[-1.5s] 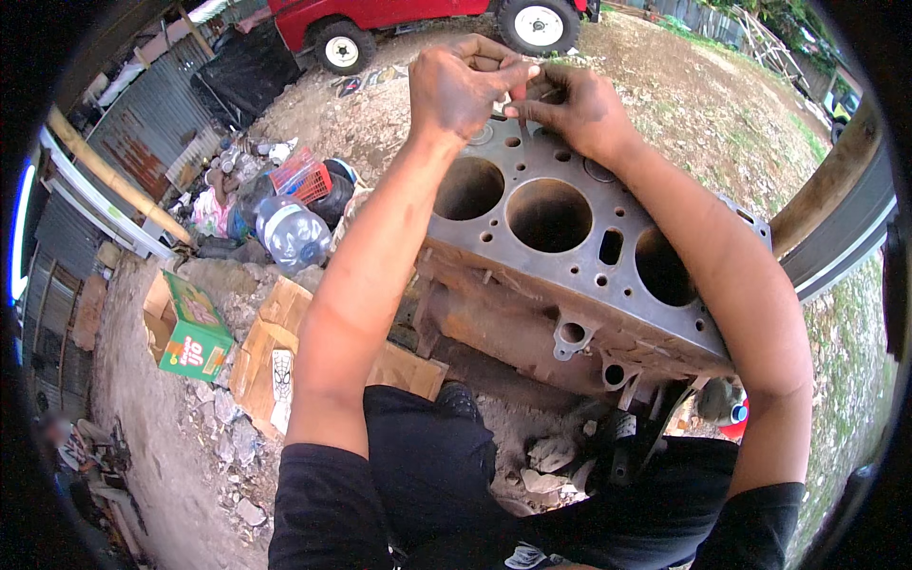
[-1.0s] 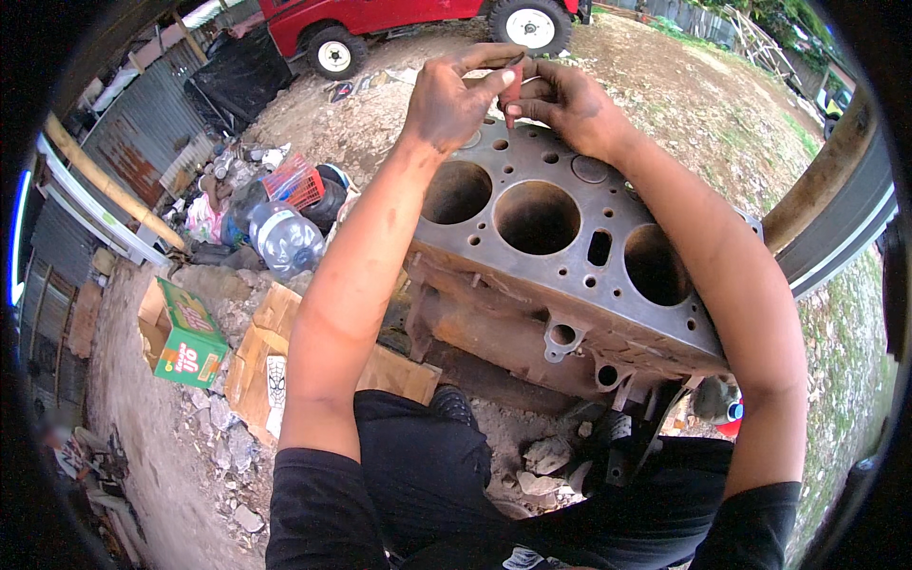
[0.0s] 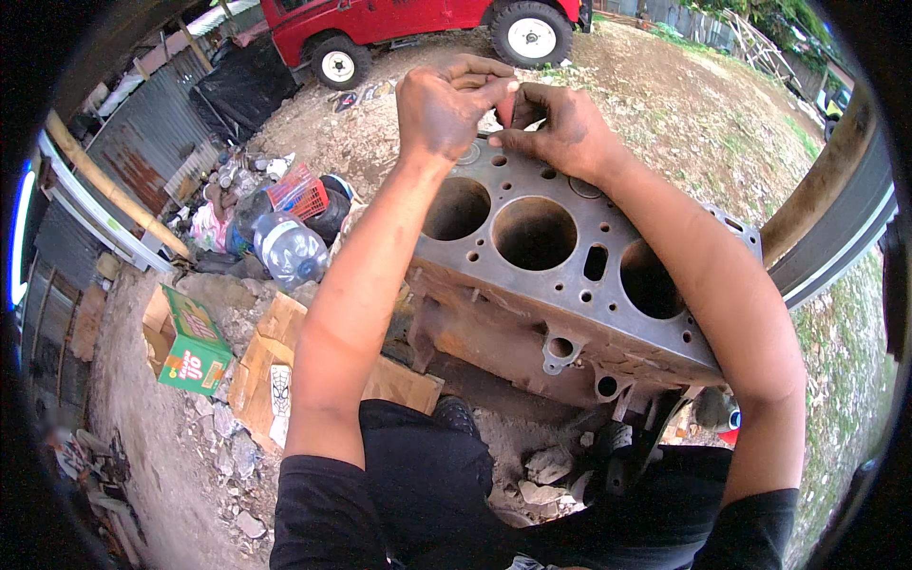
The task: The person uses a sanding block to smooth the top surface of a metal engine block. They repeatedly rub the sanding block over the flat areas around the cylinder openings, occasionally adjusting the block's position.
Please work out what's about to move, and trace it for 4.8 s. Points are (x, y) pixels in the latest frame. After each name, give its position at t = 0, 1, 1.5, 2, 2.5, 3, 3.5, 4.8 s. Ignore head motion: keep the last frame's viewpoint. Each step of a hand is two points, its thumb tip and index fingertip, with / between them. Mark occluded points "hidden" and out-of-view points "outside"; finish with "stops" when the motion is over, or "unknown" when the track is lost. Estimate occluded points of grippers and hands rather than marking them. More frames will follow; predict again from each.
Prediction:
reddish-brown piece of sandpaper: (506, 108) (513, 109) (506, 104) (508, 109) (527, 73) (528, 83) (503, 84) (501, 102)
left hand: (511, 83)/(503, 71) (518, 90)/(512, 73) (508, 83)/(508, 72) (519, 83)/(517, 67) (472, 94)/(474, 87) (427, 143)/(444, 123) (471, 130)/(477, 111) (472, 142)/(454, 127)
right hand: (499, 142)/(512, 111) (505, 138)/(519, 112) (499, 132)/(509, 107) (513, 129)/(505, 104) (511, 96)/(515, 73) (517, 104)/(522, 86) (498, 113)/(512, 58) (470, 127)/(488, 120)

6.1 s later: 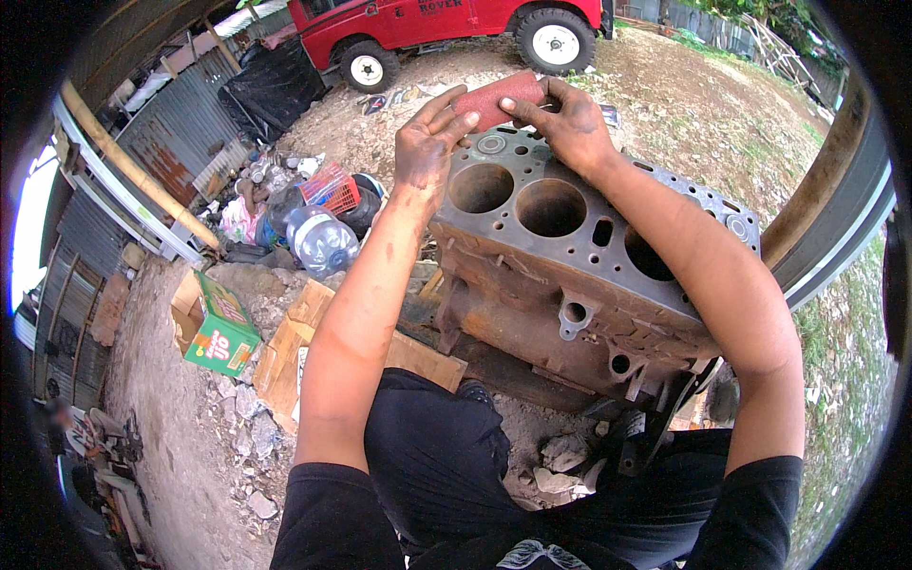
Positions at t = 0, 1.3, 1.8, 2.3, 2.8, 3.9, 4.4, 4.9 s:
left hand: (478, 119)/(457, 87) (487, 124)/(462, 77) (484, 123)/(460, 75) (491, 122)/(465, 75) (490, 123)/(475, 85) (500, 130)/(484, 125) (478, 116)/(461, 111) (480, 115)/(466, 107)
right hand: (501, 106)/(523, 102) (494, 108)/(505, 100) (494, 106)/(515, 102) (500, 108)/(513, 89) (503, 107)/(511, 88) (495, 118)/(500, 95) (503, 115)/(508, 86) (505, 111)/(509, 88)

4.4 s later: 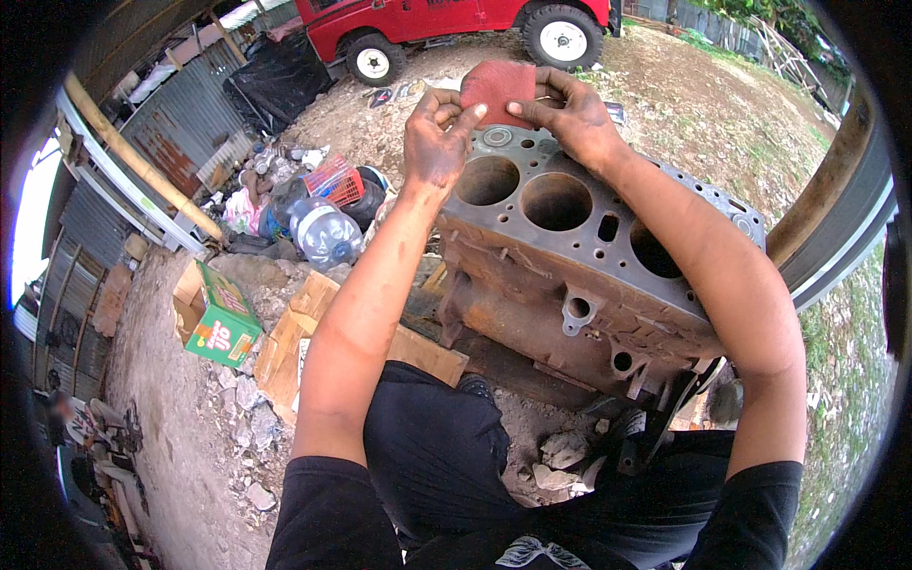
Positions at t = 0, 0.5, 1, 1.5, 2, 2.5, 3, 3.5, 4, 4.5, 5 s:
reddish-brown piece of sandpaper: (499, 93) (498, 91) (493, 94) (495, 98) (501, 101) (515, 105) (524, 124) (527, 131) (526, 135) (523, 139) (529, 133)
left hand: (484, 109)/(467, 104) (486, 108)/(472, 99) (489, 110)/(474, 98) (495, 112)/(475, 109) (507, 119)/(484, 111) (516, 131)/(504, 121) (507, 131)/(502, 127) stops
right hand: (509, 107)/(515, 79) (512, 103)/(516, 82) (510, 104)/(505, 85) (503, 112)/(502, 90) (501, 112)/(499, 97) (506, 105)/(510, 89) (518, 114)/(519, 98) (525, 139)/(525, 126) (517, 128)/(522, 125) (529, 133)/(521, 126) (534, 125)/(527, 122)

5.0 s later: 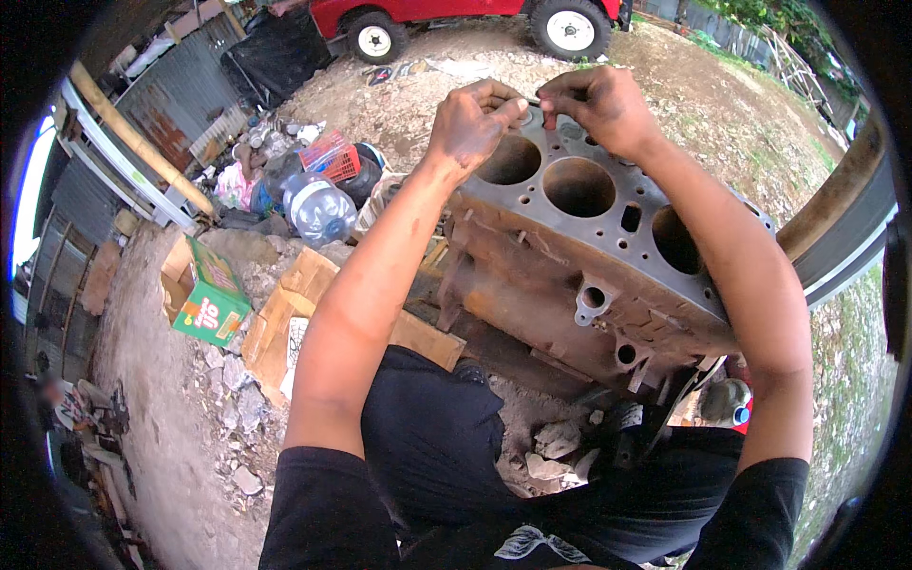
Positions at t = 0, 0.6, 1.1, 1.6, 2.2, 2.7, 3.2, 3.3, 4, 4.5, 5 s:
left hand: (524, 105)/(521, 106) (524, 107)/(520, 108) (523, 104)/(519, 105) (519, 106)/(517, 106) (522, 111)/(518, 112) (509, 105)/(494, 100) (504, 108)/(493, 106) (508, 111)/(498, 107) (517, 120)/(501, 113) (518, 127)/(510, 119) (496, 123)/(505, 110)

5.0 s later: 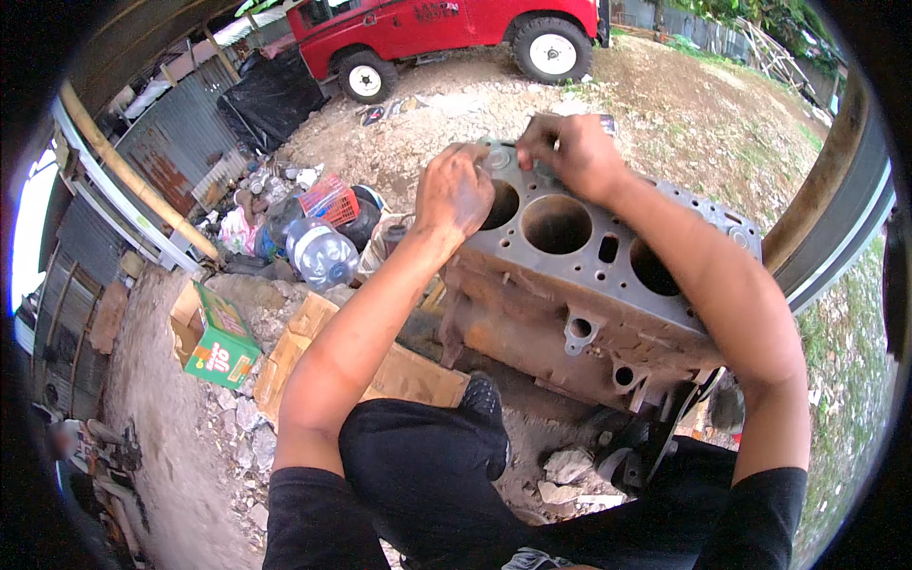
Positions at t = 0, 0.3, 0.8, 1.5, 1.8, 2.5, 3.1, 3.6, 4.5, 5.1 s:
left hand: (476, 168)/(484, 154) (467, 169)/(479, 163) (485, 165)/(484, 160) (496, 174)/(486, 157) (496, 176)/(487, 159) (453, 166)/(463, 160) (451, 167)/(451, 153) (449, 164)/(448, 148) (468, 190)/(468, 161) (461, 197)/(454, 172)

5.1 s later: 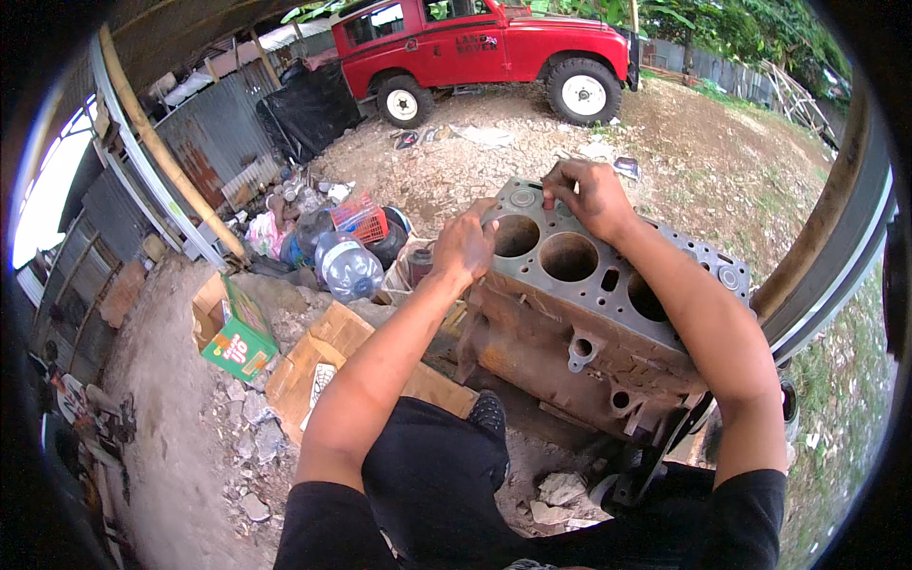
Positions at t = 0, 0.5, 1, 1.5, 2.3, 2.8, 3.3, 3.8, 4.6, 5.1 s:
right hand: (550, 193)/(547, 186) (560, 201)/(557, 199) (554, 196)/(553, 197) (553, 200)/(553, 194) (557, 188)/(555, 189) (557, 192)/(555, 190) (560, 189)/(559, 187) (568, 175)/(569, 174) (555, 189)/(555, 189) (556, 187)/(553, 188)

